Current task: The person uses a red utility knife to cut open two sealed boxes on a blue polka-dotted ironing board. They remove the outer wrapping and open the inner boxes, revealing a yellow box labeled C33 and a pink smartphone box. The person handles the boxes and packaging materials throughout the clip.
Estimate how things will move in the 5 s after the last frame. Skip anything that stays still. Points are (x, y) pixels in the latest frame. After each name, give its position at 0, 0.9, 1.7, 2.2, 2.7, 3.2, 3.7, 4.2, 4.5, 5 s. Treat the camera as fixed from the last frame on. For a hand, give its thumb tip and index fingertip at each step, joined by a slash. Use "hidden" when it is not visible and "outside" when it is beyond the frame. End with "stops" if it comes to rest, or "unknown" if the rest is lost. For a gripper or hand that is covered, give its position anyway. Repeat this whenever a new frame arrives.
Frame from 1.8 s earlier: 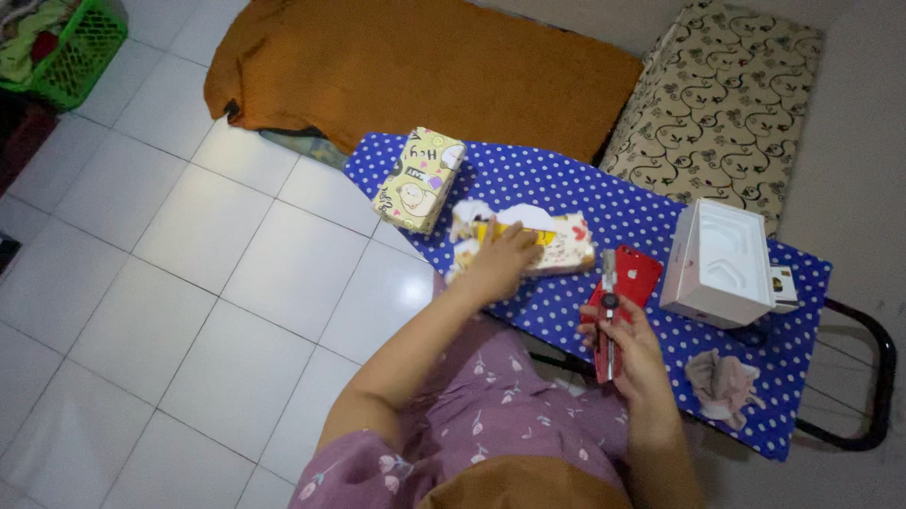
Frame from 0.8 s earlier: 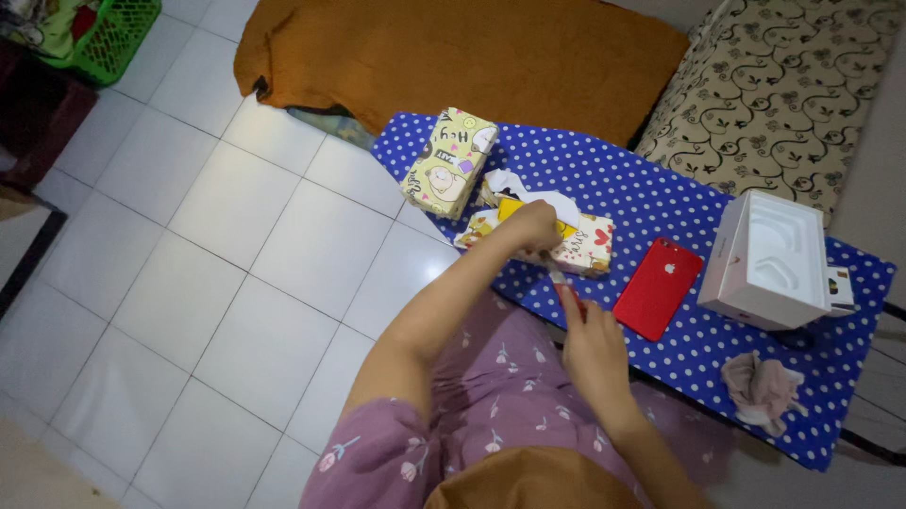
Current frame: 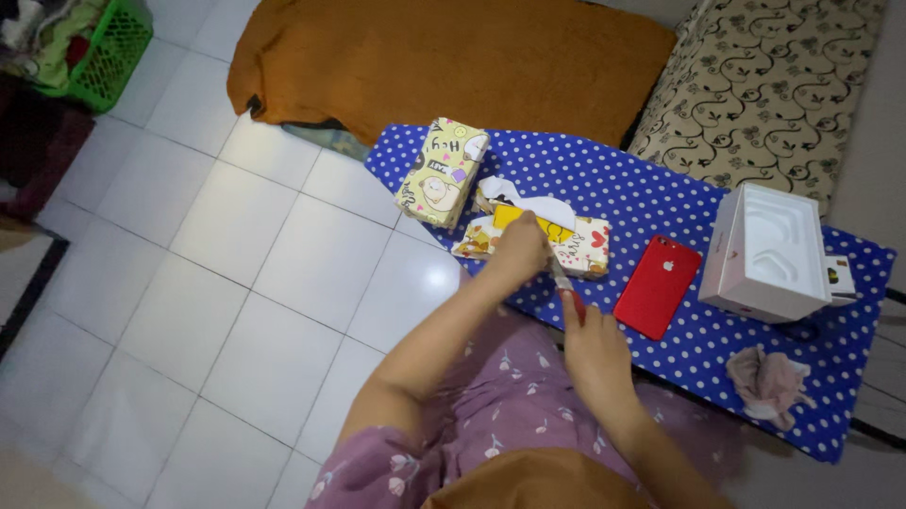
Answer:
red utility knife: (571, 298) (569, 296) (593, 288) (637, 285) (619, 290) (615, 287) (612, 294) (609, 296) (606, 291) (610, 287)
left hand: (544, 247)/(538, 245) (546, 254)/(536, 252) (545, 248)/(536, 253) (549, 235)/(544, 236) (588, 238)/(564, 219) (582, 221)/(564, 220) (598, 235)/(575, 233) (596, 239)/(579, 233) (594, 234)/(580, 230) (593, 231)/(579, 235)
right hand: (580, 334)/(570, 293) (568, 317)/(564, 281) (591, 315)/(590, 275) (632, 323)/(644, 283) (618, 322)/(615, 281) (620, 324)/(616, 281) (620, 329)/(607, 285) (617, 329)/(604, 284) (610, 327)/(603, 283) (609, 329)/(608, 279)

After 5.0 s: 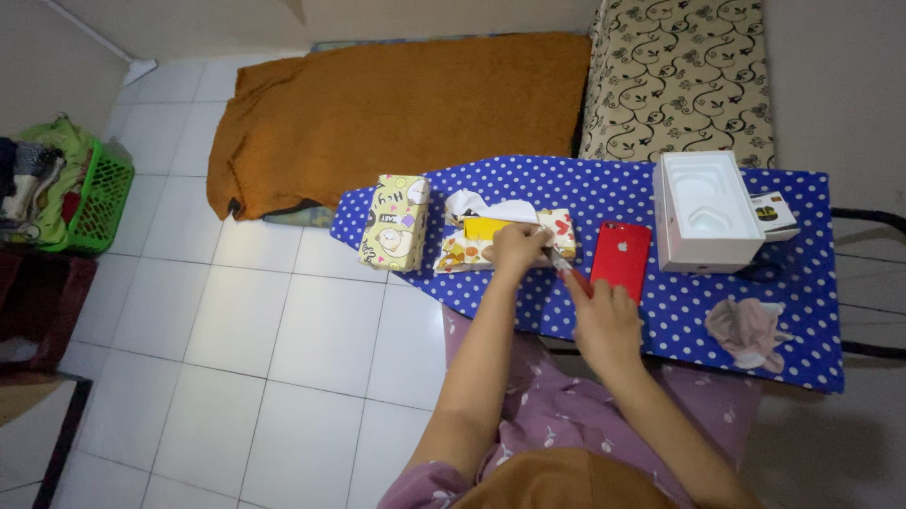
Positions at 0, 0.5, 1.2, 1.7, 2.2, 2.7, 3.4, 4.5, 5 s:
red utility knife: (573, 280) (583, 273) (617, 277) (612, 268) (637, 263) (644, 249) (621, 215) (625, 241) (636, 248)
yellow C33 phone box: (510, 239) (505, 238) (506, 244) (532, 275) (576, 299) (585, 279) (569, 256) (526, 226) (534, 213)
white wrapping paper with hearts and cartoons: (507, 238) (502, 236) (502, 242) (513, 274) (581, 307) (580, 286) (562, 258) (535, 221) (543, 207)
left hand: (550, 233)/(540, 240) (543, 230)/(536, 238) (529, 243)/(528, 245) (566, 247)/(579, 223) (561, 244)/(567, 237) (560, 250)/(561, 224) (536, 295)/(548, 229) (503, 288)/(474, 257) (527, 263)/(531, 250)
right hand: (585, 320)/(569, 274) (595, 307)/(579, 266) (622, 292)/(619, 263) (617, 297)/(602, 281) (570, 302)/(612, 258) (578, 299)/(609, 266) (566, 265)/(580, 233) (605, 282)/(606, 249) (617, 289)/(620, 254)

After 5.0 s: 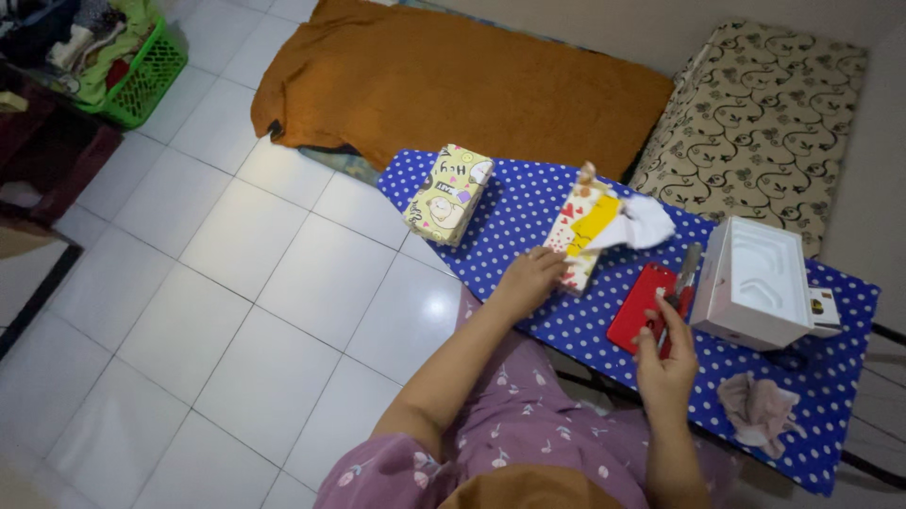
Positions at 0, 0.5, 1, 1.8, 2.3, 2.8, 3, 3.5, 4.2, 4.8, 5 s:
red utility knife: (677, 300) (675, 288) (686, 275) (657, 316) (659, 341) (630, 351) (621, 348) (611, 333) (619, 347) (611, 349) (606, 341)
yellow C33 phone box: (583, 233) (598, 288) (608, 293) (591, 284) (606, 285) (579, 268) (580, 270) stops
white wrapping paper with hearts and cartoons: (595, 230) (598, 285) (603, 289) (589, 280) (601, 282) (568, 271) (570, 272) (571, 275) (574, 274) stops
left hand: (559, 278)/(568, 267) (597, 287)/(581, 292) (601, 302)/(598, 276) (601, 294)/(583, 252) (592, 292)/(593, 263) (590, 289)/(568, 244) (590, 293)/(573, 245) (584, 302)/(572, 254) (578, 304)/(567, 252) (582, 308)/(577, 259) (583, 308)/(576, 258)
right hand: (643, 332)/(658, 300) (609, 331)/(643, 294) (641, 288)/(663, 264) (645, 345)/(671, 313) (650, 374)/(671, 333) (627, 383)/(642, 344) (621, 381)/(635, 345) (609, 364)/(624, 330) (618, 379)/(631, 344) (610, 381)/(622, 346) (609, 376)/(622, 344)

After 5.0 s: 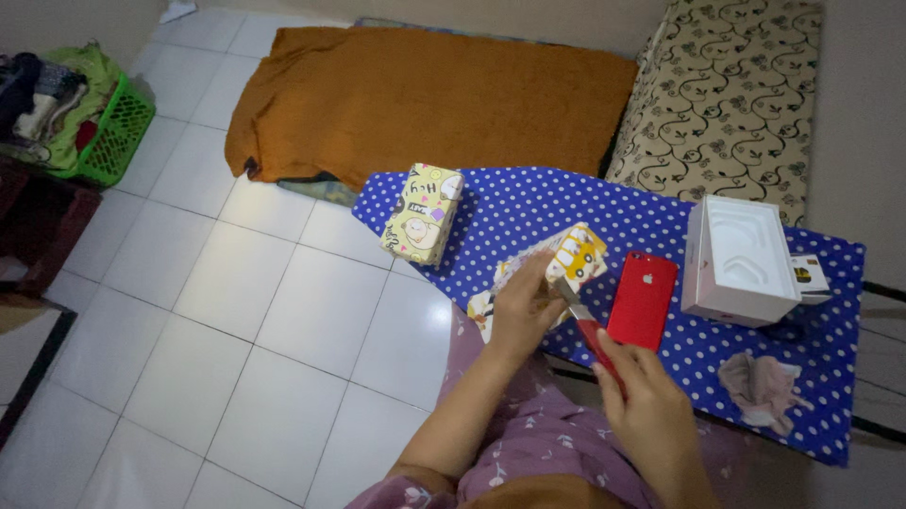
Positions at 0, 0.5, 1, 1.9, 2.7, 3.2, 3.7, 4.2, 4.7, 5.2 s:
red utility knife: (592, 334) (596, 339) (576, 322) (577, 312) (584, 316) (584, 315) (583, 310) (588, 296) (596, 298) (586, 308)
yellow C33 phone box: (562, 269) (549, 274) (547, 269) (544, 264) (545, 268) (544, 267) (545, 268) (537, 262) stops
white wrapping paper with hearts and cartoons: (556, 270) (548, 274) (545, 269) (542, 266) (542, 270) (541, 269) (542, 271) (534, 266) stops
left hand: (565, 303)/(550, 255) (553, 297)/(531, 247) (552, 293)/(529, 245) (544, 287)/(525, 241) (547, 288)/(528, 241) (546, 288)/(528, 242) (546, 290)/(528, 245) (533, 282)/(522, 237) (532, 280)/(521, 239) (519, 257)/(524, 233)
right hand: (600, 368)/(607, 334) (603, 377)/(610, 339) (583, 360)/(591, 326) (587, 342)/(585, 314) (589, 345)/(596, 310) (585, 339)/(594, 305) (582, 330)/(590, 299) (599, 322)/(598, 294) (601, 330)/(606, 301) (587, 336)/(596, 307)

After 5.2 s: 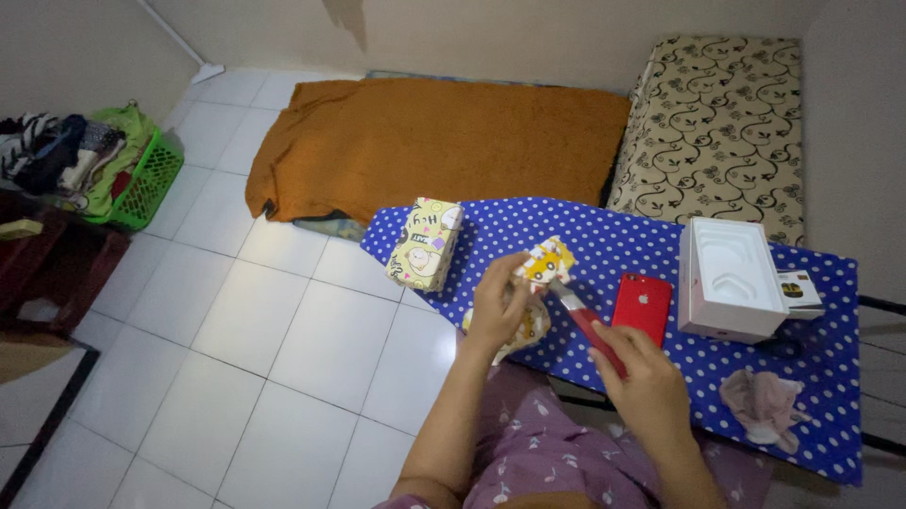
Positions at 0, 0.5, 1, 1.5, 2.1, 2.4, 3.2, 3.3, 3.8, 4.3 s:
red utility knife: (587, 325) (622, 303) (612, 322) (586, 329) (591, 327) (591, 322) (585, 257) (592, 260) (621, 284) (620, 278)
yellow C33 phone box: (537, 281) (531, 295) (533, 291) (536, 291) (534, 296) (531, 296) (541, 292) (545, 291) (543, 292) (559, 293)
white wrapping paper with hearts and cartoons: (534, 286) (528, 298) (531, 294) (531, 296) (529, 299) (525, 298) (542, 294) (545, 292) (543, 292) (559, 290)
left hand: (522, 278)/(526, 255) (510, 300)/(535, 272) (541, 299)/(534, 264) (533, 273)/(539, 264) (535, 265)/(536, 270) (530, 258)/(534, 277) (517, 260)/(528, 262) (523, 264)/(529, 266) (501, 261)/(513, 270) (512, 273)/(526, 276)
right hand: (590, 352)/(597, 324) (623, 338)/(632, 310) (620, 352)/(630, 324) (599, 361)/(600, 330) (612, 365)/(612, 334) (614, 355)/(614, 326) (557, 297)/(567, 288) (564, 299)/(572, 290) (579, 312)/(588, 297) (568, 315)/(579, 302)

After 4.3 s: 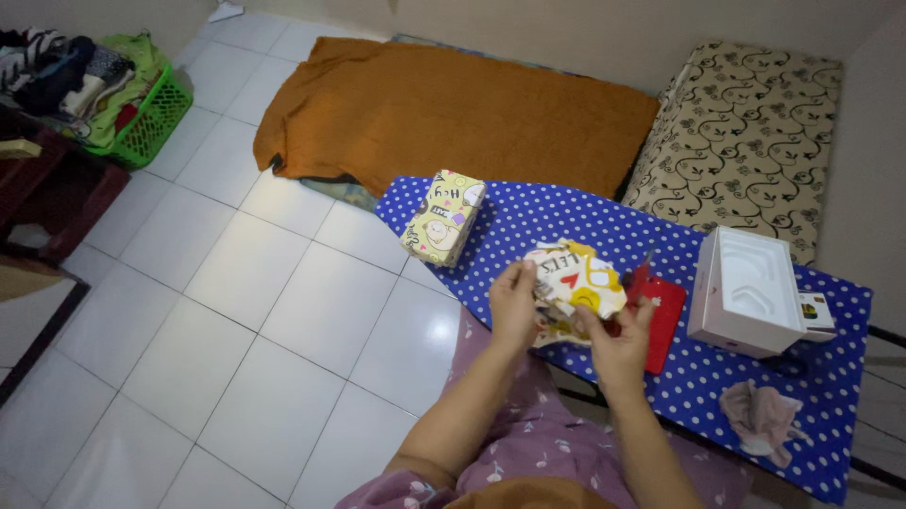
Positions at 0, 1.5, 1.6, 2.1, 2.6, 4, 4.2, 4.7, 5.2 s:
red utility knife: (638, 283) (683, 292) (697, 287) (668, 280) hidden (635, 297) (643, 302) (594, 312) (622, 305)
yellow C33 phone box: (575, 290) (614, 285) (625, 277) (610, 288) (613, 272) (538, 273) (541, 277) (522, 288) (538, 285)
white wrapping paper with hearts and cartoons: (575, 287) (584, 278) (585, 275) (585, 290) (583, 251) (619, 287) (620, 287) (631, 325) (651, 313)
left hand: (529, 264)/(543, 269) (523, 295)/(530, 257) (515, 295)/(516, 255) (550, 298)/(543, 274) (563, 306)/(549, 280) (510, 272)/(539, 259) (522, 275)/(552, 267) (505, 270)/(540, 262) (519, 286)/(542, 283)
right hand: (580, 313)/(593, 301) (630, 308)/(645, 284) (646, 306)/(654, 284) (639, 310)/(639, 279) (599, 309)/(623, 295) (577, 340)/(612, 300) (575, 341)/(609, 304) (561, 354)/(568, 343) (588, 347)/(600, 339)

